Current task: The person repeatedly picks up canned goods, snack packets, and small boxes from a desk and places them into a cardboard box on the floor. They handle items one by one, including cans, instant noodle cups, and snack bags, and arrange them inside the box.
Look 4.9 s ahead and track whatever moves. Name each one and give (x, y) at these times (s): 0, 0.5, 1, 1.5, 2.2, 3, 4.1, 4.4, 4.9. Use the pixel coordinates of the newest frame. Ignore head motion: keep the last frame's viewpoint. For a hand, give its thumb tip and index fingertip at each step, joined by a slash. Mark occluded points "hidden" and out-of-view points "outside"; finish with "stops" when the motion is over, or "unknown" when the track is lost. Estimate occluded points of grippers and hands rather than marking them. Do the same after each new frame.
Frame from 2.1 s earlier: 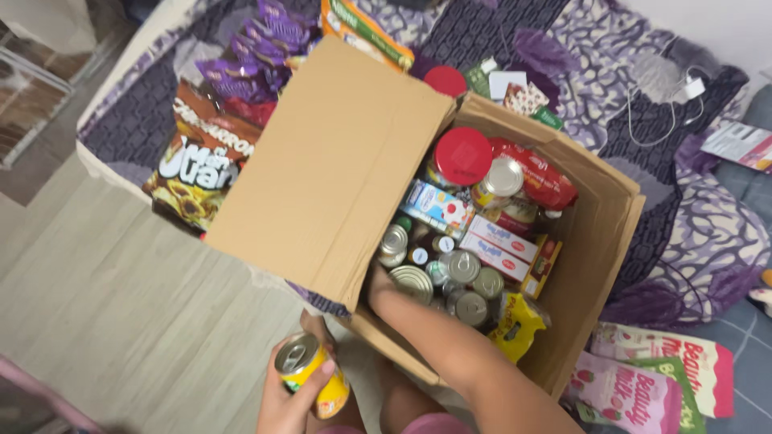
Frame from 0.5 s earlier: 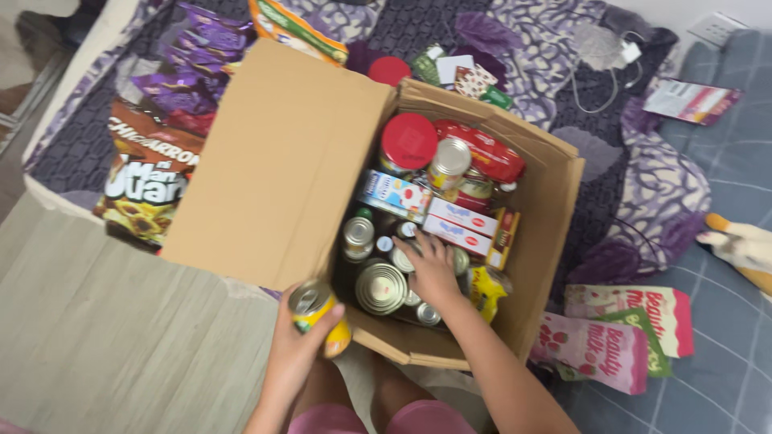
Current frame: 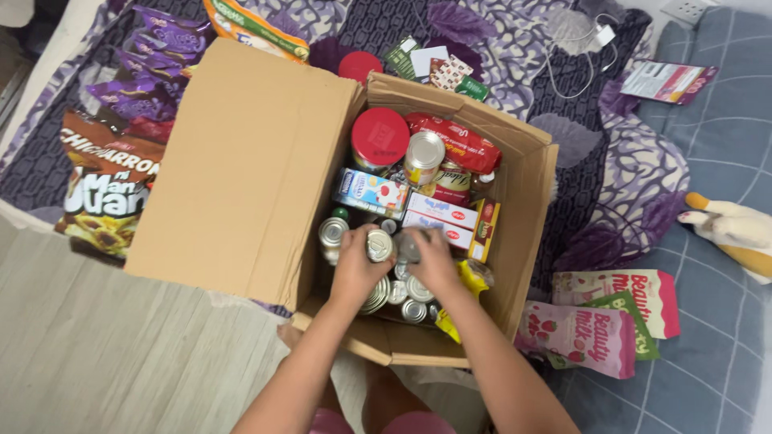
yellow drink can: (378, 247) (379, 245) (206, 322) (214, 354) (399, 251) (400, 275) hidden hidden hidden
can with white and dark label: (408, 247) (409, 251) (329, 279) (338, 268) (399, 316) (394, 321) hidden hidden hidden
left hand: (390, 264)/(374, 229) (387, 257)/(370, 223) (233, 343)/(165, 317) (239, 371)/(177, 345) (405, 271)/(394, 237) (402, 282)/(396, 247) outside outside outside
right hand: (411, 271)/(406, 230) (409, 274)/(400, 239) (338, 303)/(337, 260) (352, 291)/(351, 251) (410, 343)/(387, 310) (399, 319)/(407, 288) (195, 383)/(164, 358) outside outside

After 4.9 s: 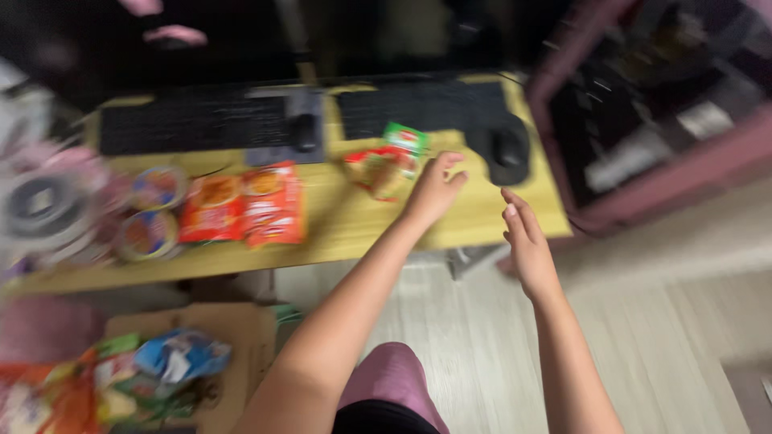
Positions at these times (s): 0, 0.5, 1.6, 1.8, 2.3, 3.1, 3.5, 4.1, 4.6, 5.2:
green Del Monte pouch: (405, 142) (405, 142) (280, 81) (179, 73) (87, 138) (453, 109) (635, 398) outside outside outside
red mushroom pouch: (379, 171) (376, 151) (252, 123) (149, 116) (107, 164) (455, 127) (631, 417) outside outside outside
pineapple tidbits pouch: (154, 398) (154, 398) (154, 398) (154, 398) (116, 263) (306, 33) (641, 325) outside outside outside
left hand: (467, 177)/(459, 160) (387, 178)/(384, 162) (307, 115)/(295, 100) (244, 115)/(238, 103) (111, 255)/(80, 275) (283, 91)/(280, 84) (627, 311)/(624, 293) outside outside outside
right hand: (512, 213)/(507, 195) (416, 202)/(415, 179) (352, 132)/(348, 122) (286, 114)/(279, 102) (194, 163)/(179, 159) (449, 162)/(447, 150) (607, 427)/(617, 411) outside outside outside

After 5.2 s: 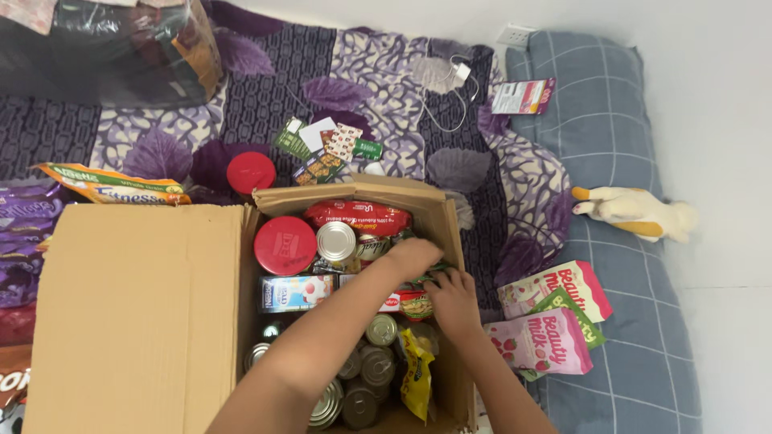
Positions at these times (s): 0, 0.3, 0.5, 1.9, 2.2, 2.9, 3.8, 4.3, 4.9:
green Del Monte pouch: (432, 277) (421, 278) (420, 274) (412, 253) (448, 252) stops
red mushroom pouch: (416, 304) (415, 302) (417, 299) (411, 273) (449, 279) stops
pineapple tidbits pouch: (437, 264) (432, 258) (429, 255) (416, 234) (418, 234) (460, 241) stops
left hand: (431, 263)/(431, 260) (430, 263)/(424, 247) (427, 262)/(417, 246) (407, 238)/(399, 238) (403, 240)/(399, 229) (375, 240)/(371, 240) (479, 391)/(488, 383) outside outside
right hand: (433, 296)/(430, 287) (431, 300)/(436, 285) (431, 298)/(435, 283) (430, 285)/(423, 263) (420, 306)/(423, 296) (408, 318)/(405, 305) (495, 418)/(500, 387) outside outside

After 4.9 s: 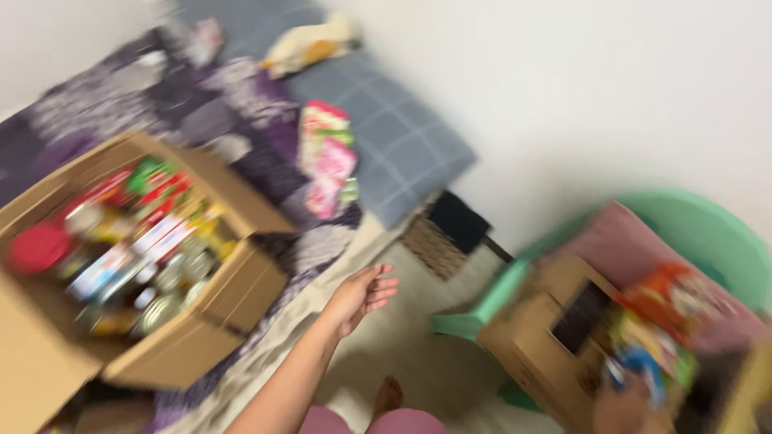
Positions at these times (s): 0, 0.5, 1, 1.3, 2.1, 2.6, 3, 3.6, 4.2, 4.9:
blue and white packet: (636, 371) (416, 343) (181, 312) (147, 342) (213, 296) stops
slim white can: (160, 205) (160, 205) (160, 205) (160, 205) (160, 205) (160, 205) (190, 201) (46, 111) (52, 283) (217, 311)
small green can: (168, 194) (168, 194) (168, 194) (168, 194) (168, 194) (178, 193) (156, 179) (105, 148) (156, 251) (179, 232)
left hand: (374, 267)/(390, 269) (372, 289)/(374, 273) (155, 307)/(156, 297) (110, 338)/(108, 328) (147, 204)/(151, 199) (184, 203)/(194, 191) (183, 213)/(195, 196) (82, 133)/(65, 122) (70, 282)/(74, 285) (225, 330)/(219, 302)

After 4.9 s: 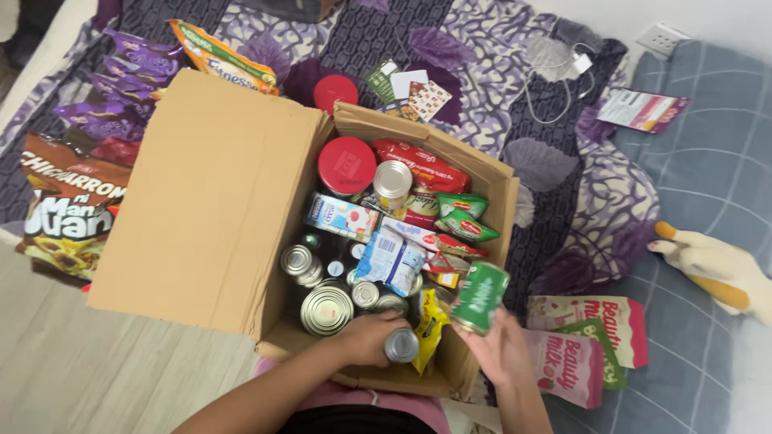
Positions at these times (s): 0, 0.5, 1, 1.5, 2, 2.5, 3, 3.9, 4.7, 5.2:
red mushroom pouch: (455, 247) (455, 247) (455, 247) (455, 247) (455, 247) (455, 247) (455, 247) (445, 238) (466, 236) (466, 236)
blue and white packet: (391, 260) (391, 260) (391, 260) (391, 260) (391, 260) (394, 254) (425, 212) (417, 207) (424, 211) (424, 211)
slim white can: (401, 344) (401, 332) (390, 357) (385, 343) stops
small green can: (479, 297) (464, 306) (422, 314) (414, 316) (404, 312) stops
left hand: (388, 367)/(407, 334) (407, 348)/(404, 316) (408, 345)/(396, 359) (392, 317)/(398, 300) (384, 311)/(394, 295) (384, 264)/(404, 247) (415, 205)/(399, 191) (440, 221)/(417, 179) (321, 244)/(324, 219) (326, 295)/(334, 269)
right hand: (493, 312)/(474, 283) (470, 318)/(476, 282) (416, 330)/(426, 291) (429, 334)/(418, 295) (408, 324)/(406, 295) (405, 319)/(399, 294) (441, 219)/(447, 183) (453, 220)/(459, 196) (432, 291)/(418, 278) (435, 284)/(424, 271)

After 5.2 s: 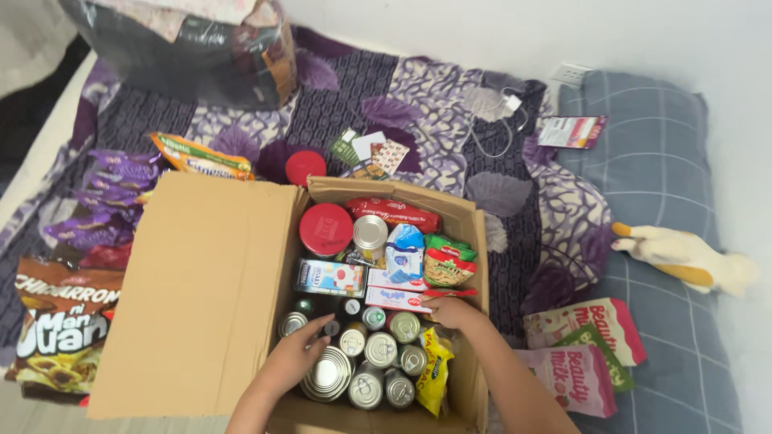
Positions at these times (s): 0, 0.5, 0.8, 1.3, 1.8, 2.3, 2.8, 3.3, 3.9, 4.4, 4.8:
Knorr soup packets: hidden hidden hidden outside outside outside outside outside outside outside (513, 423)
left hand: (328, 341)/(331, 316) (362, 379)/(369, 359) (494, 423)/(501, 394) outside outside outside outside outside outside outside (469, 390)/(467, 365)
right hand: (429, 313)/(417, 302) (433, 340)/(436, 337) outside outside outside outside outside outside outside outside outside

